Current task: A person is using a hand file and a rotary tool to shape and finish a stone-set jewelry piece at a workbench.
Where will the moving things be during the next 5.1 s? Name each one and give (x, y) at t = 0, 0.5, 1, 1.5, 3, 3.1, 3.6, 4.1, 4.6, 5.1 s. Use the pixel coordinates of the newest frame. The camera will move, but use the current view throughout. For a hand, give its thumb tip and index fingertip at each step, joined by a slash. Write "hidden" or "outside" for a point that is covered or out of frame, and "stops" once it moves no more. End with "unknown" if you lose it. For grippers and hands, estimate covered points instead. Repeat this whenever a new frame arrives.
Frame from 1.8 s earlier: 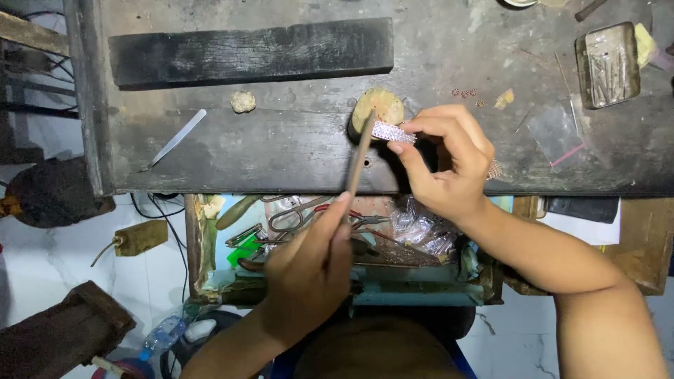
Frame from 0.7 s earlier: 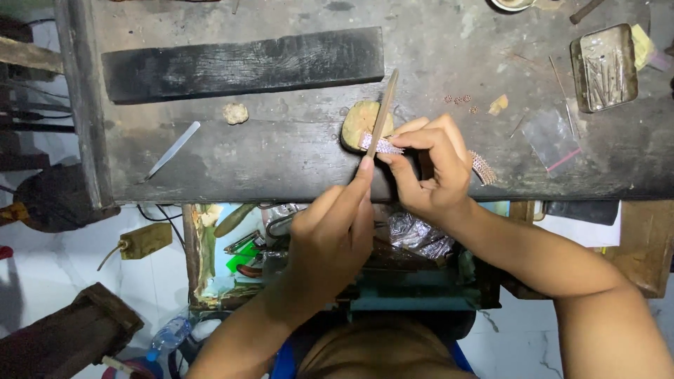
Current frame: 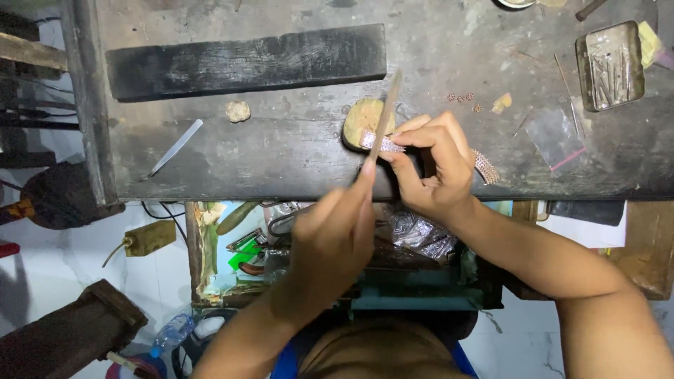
long metal hand file: (381, 127) (386, 120) (376, 148) (380, 122) (369, 127) (375, 154) (378, 129) (378, 107) (372, 154) (379, 139)
left hand: (363, 196)/(370, 166) (365, 188)/(375, 161) (362, 209)/(367, 183) (361, 192)/(373, 166) (354, 201)/(363, 176) (361, 213)/(366, 188) (362, 192)/(369, 165) (356, 167)/(367, 145) (360, 216)/(363, 188) (367, 199)/(368, 172)

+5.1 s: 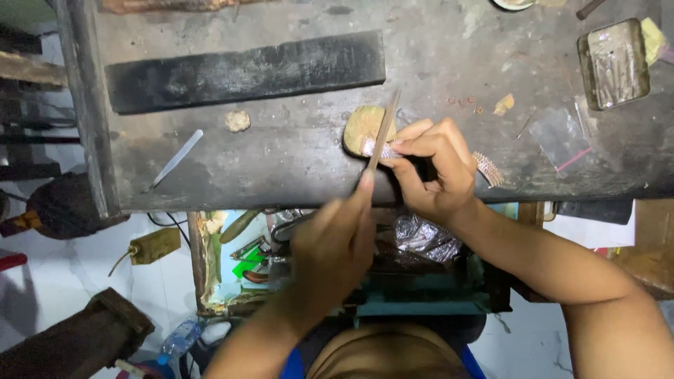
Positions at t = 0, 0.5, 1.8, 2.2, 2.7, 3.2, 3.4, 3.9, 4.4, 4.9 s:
long metal hand file: (379, 145) (376, 108) (381, 150) (376, 147) (374, 107) (370, 157) (380, 118) (376, 138) (378, 147) (376, 109)
left hand: (369, 206)/(369, 180) (356, 174)/(367, 149) (365, 207)/(377, 183) (363, 204)/(372, 176) (357, 170)/(369, 144) (362, 218)/(363, 194) (362, 179)/(370, 157) (366, 203)/(368, 175) (365, 208)/(371, 180) (356, 170)/(365, 147)

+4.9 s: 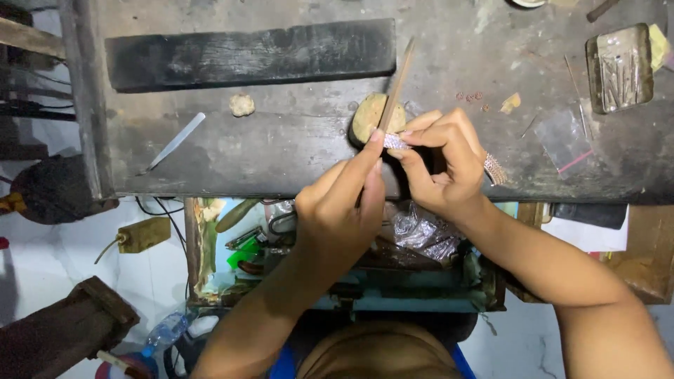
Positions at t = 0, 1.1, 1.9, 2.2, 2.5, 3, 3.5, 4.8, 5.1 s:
long metal hand file: (392, 98) (383, 102) (376, 107) (380, 101) (375, 128) (371, 105) (369, 155) (374, 106) (371, 169)
left hand: (367, 160)/(378, 137) (360, 161)/(370, 139) (356, 167)/(363, 144) (359, 161)/(367, 138) (360, 190)/(368, 165) (352, 170)/(359, 146) (357, 213)/(359, 188) (358, 164)/(363, 140) (361, 224)/(362, 199)

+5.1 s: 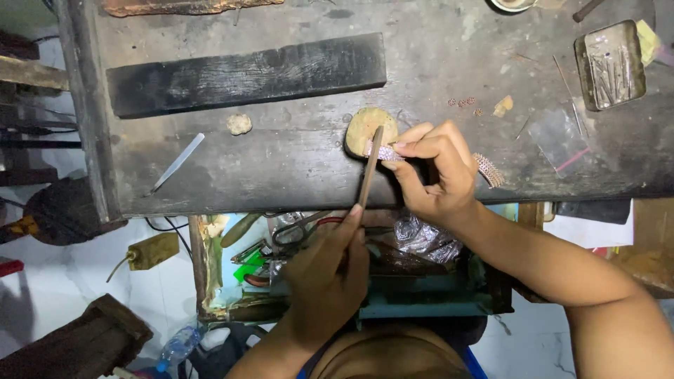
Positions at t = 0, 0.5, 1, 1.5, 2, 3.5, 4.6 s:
long metal hand file: (366, 181) (358, 156) (373, 135) (374, 124) (370, 131) (367, 165) (371, 122)
left hand: (359, 235)/(359, 211) (350, 219)/(354, 192) (355, 191)/(366, 163) (358, 187)/(363, 161) (356, 195)/(360, 168) (358, 223)/(357, 194) (353, 180)/(358, 157)

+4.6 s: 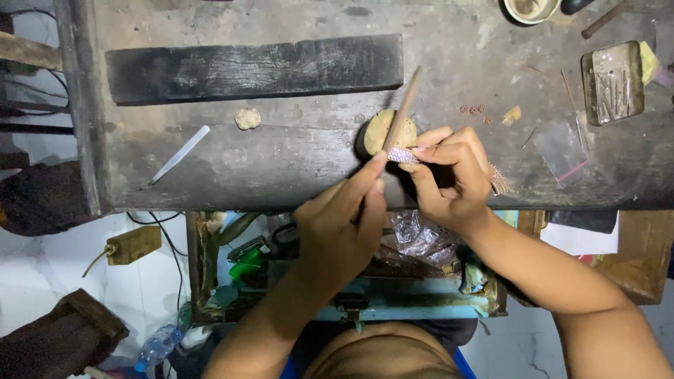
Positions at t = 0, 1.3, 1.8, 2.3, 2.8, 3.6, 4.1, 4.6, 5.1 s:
long metal hand file: (397, 123) (396, 134) (395, 128) (390, 129) (396, 150) (403, 135) (399, 159) (404, 162) (415, 133)
left hand: (374, 181)/(382, 158) (374, 193)/(385, 165) (374, 186)/(389, 159) (370, 194)/(385, 167) (378, 212)/(384, 185) (383, 192)/(394, 168) (379, 219)/(388, 197) (386, 215)/(398, 192) (389, 190)/(406, 163)

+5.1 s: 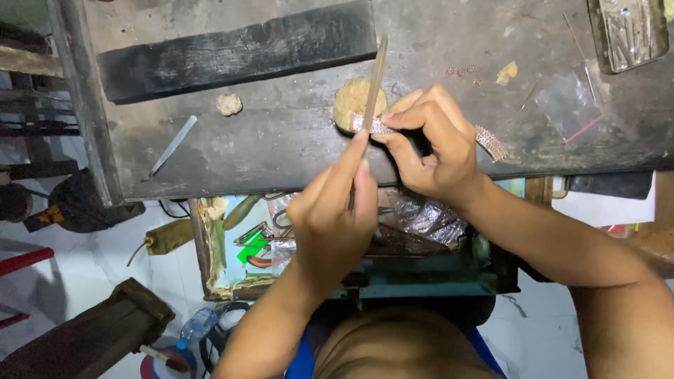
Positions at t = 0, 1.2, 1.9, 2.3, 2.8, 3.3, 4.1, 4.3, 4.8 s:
long metal hand file: (372, 99) (379, 89) (373, 95) (366, 88) (349, 94) (351, 128) (301, 97) (308, 105) (326, 150)
curved stone-set jewelry band: (372, 125) (376, 125) (374, 124) (372, 125) (374, 126) (372, 126) (371, 130) (368, 174) (391, 238)
left hand: (353, 162)/(364, 131) (361, 153)/(372, 126) (355, 158)/(363, 128) (353, 154)/(362, 123) (341, 160)/(348, 126) (346, 192)/(351, 162) (317, 154)/(304, 121) (338, 180)/(336, 165) (349, 238)/(348, 222)
right hand: (380, 127)/(388, 121) (383, 128)/(390, 122) (379, 128)/(388, 121) (378, 126)/(388, 119) (380, 128)/(390, 119) (379, 131)/(390, 121) (384, 131)/(393, 122) (378, 175)/(385, 160) (398, 245)/(407, 220)

